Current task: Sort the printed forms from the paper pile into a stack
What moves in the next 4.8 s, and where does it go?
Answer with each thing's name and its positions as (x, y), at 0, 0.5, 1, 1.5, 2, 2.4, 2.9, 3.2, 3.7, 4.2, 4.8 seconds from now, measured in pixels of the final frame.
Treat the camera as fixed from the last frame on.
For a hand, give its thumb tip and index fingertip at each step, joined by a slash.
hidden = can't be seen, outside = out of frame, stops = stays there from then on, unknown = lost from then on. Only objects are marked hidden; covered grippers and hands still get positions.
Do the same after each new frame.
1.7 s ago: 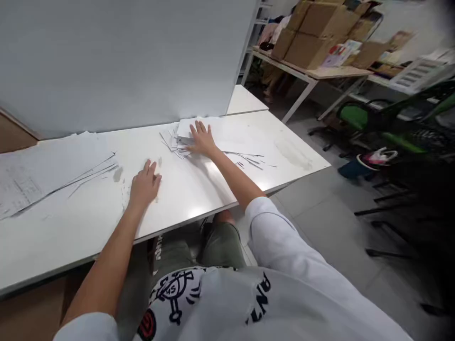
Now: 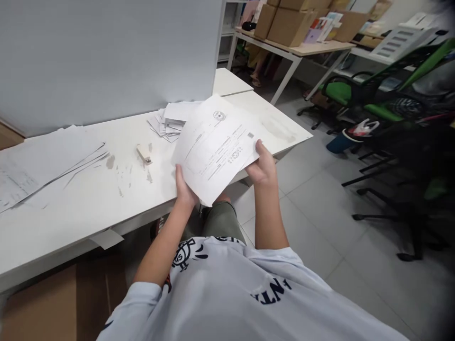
printed form with table grid: (232, 106) (373, 73) (183, 165) (187, 175) (191, 173) (201, 171) (203, 178) (197, 187) (198, 184) (199, 143) (191, 159)
printed form with round seal and QR code: (215, 149) (196, 161) (215, 171) (228, 173) (227, 176) (217, 195) (239, 182) (241, 174) hidden hidden hidden
left hand: (181, 164)/(198, 158) (160, 164)/(159, 162) (144, 162)/(160, 163) (163, 166)/(158, 164) (158, 164)/(158, 164) (163, 163)/(163, 165) (165, 167)/(164, 165) (163, 168)/(162, 165) (160, 168)/(159, 161) (158, 167)/(140, 149) (150, 165)/(145, 169)
right hand: (256, 135)/(245, 128) (363, 106)/(354, 81) (177, 190)/(169, 188) (207, 179)/(203, 169) (238, 167)/(242, 165) (245, 166)/(243, 165) (241, 164)/(237, 168) (239, 171)/(239, 170) (230, 174)/(229, 176) (240, 153)/(239, 152) (228, 159)/(229, 157)

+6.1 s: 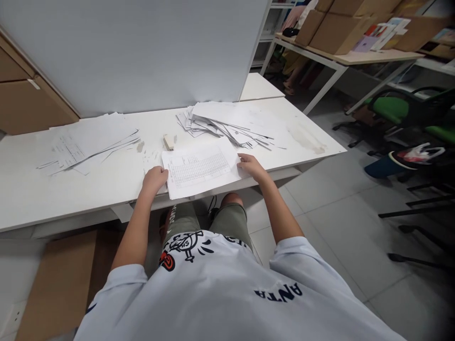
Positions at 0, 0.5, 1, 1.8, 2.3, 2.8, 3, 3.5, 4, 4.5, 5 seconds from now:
printed form with table grid: (203, 170) (206, 158) (206, 160) (205, 161) (201, 142) (87, 135) (8, 131) (71, 119) (147, 119) stops
sheets with black edge marks: hidden hidden hidden hidden hidden hidden hidden hidden (210, 111) (211, 111) (212, 144)
small cream stapler: (168, 142) (165, 141) (170, 143) (169, 142) (168, 146) (166, 143) (166, 142) (164, 139) (163, 136) stops
left hand: (167, 173)/(163, 178) (164, 154)/(168, 140) (167, 156)/(173, 145) (170, 158)/(173, 145) (166, 161)/(171, 150) unknown
right hand: (237, 166)/(231, 159) (240, 156)/(232, 150) (242, 158)/(236, 150) (241, 160)/(237, 151) (232, 112)/(221, 99) unknown

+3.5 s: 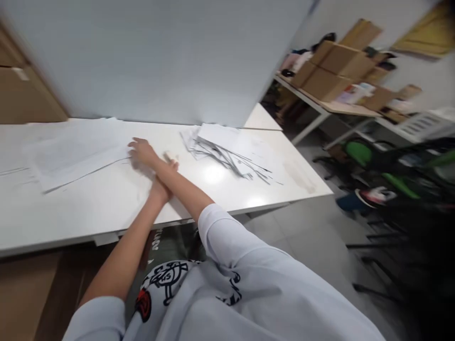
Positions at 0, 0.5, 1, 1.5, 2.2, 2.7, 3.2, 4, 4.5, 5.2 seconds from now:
printed form with table grid: (80, 154) (99, 163) stops
sheets with black edge marks: hidden (220, 136) (225, 140) (220, 172) (189, 175) (203, 204) (212, 212) (178, 218) (171, 199) (169, 199)
certificate form with round seal: hidden hidden hidden hidden (279, 195) (279, 195) (279, 195) (261, 203) (226, 220) (222, 220)
white form with round seal: hidden hidden hidden hidden (273, 171) (276, 176) (273, 173) (299, 186) stops
left hand: (178, 179)/(181, 165) (178, 178)/(182, 162) (175, 178)/(180, 161) (197, 195)/(198, 177) (164, 224)/(162, 216) (184, 234)/(179, 226) (201, 249)/(199, 241) (186, 257)/(176, 239) (183, 240)/(168, 228) (185, 239)/(178, 231)
right hand: (135, 151)/(131, 145) (226, 151)/(228, 145) (237, 148)/(238, 161) (249, 186)/(253, 180) (290, 189)/(305, 190) (302, 196)/(308, 194) (310, 193)/(305, 196) (267, 194)/(258, 193) (243, 208)/(241, 211) (242, 216)/(241, 201)

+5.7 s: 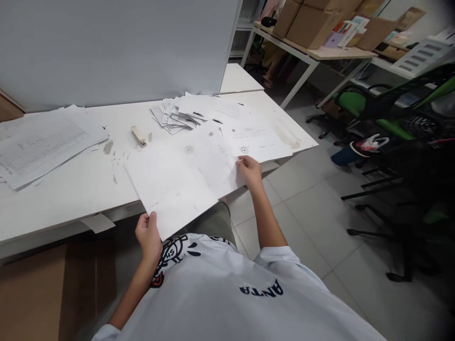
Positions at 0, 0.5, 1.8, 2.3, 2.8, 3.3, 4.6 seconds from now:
sheets with black edge marks: (167, 189) (163, 188) (174, 191) (189, 197) (170, 175) (165, 167) (176, 168)
certificate form with round seal: (212, 159) (261, 143) (249, 133) stops
left hand: (155, 213)/(154, 218) (149, 210)/(144, 213) (184, 207)/(177, 198) (117, 213)/(140, 205) (123, 186)/(115, 197) (114, 168)/(107, 166) (142, 140)/(144, 135)
right hand: (238, 163)/(236, 160) (273, 133)/(272, 128) (225, 187)/(226, 186) (221, 196)/(218, 190) (211, 172)/(209, 168) (211, 156)/(206, 156) (210, 157)/(210, 157)

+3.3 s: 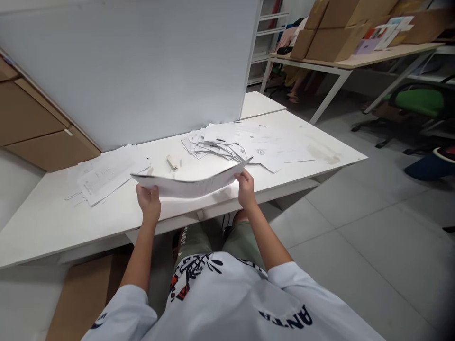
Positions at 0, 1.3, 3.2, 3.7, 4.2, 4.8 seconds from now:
sheets with black edge marks: (193, 184) (204, 184) (202, 188) (156, 178) (113, 169) (105, 171)
left hand: (156, 185)/(151, 183) (175, 162)/(177, 157) (179, 166)/(181, 162) (184, 179)/(182, 176) (177, 174)/(177, 162) (177, 169)/(177, 157)

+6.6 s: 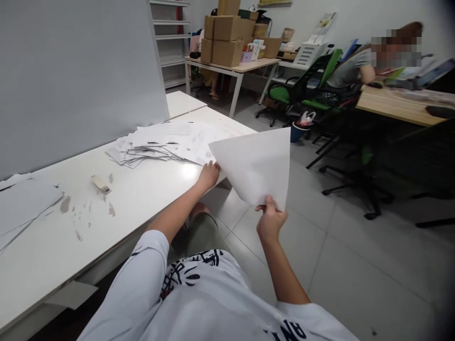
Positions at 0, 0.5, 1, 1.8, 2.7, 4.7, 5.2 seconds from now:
certificate form with round seal: (256, 168) (289, 189) (259, 176) (163, 162) (160, 193) (102, 193) (123, 193)
white form with round seal: (210, 149) (209, 149) (208, 149) (187, 184) (171, 207) (123, 211) (131, 211)
left hand: (215, 176)/(220, 169) (205, 167)/(205, 170) (204, 168)/(206, 171) (163, 216)/(165, 214) (133, 237)/(143, 240) (63, 216)/(58, 213) unknown
right hand: (267, 196)/(265, 198) (312, 196)/(309, 204) (276, 186)/(274, 184) (163, 207)/(150, 202) (205, 180)/(205, 177) (151, 159)/(152, 151) (138, 150)/(142, 154)

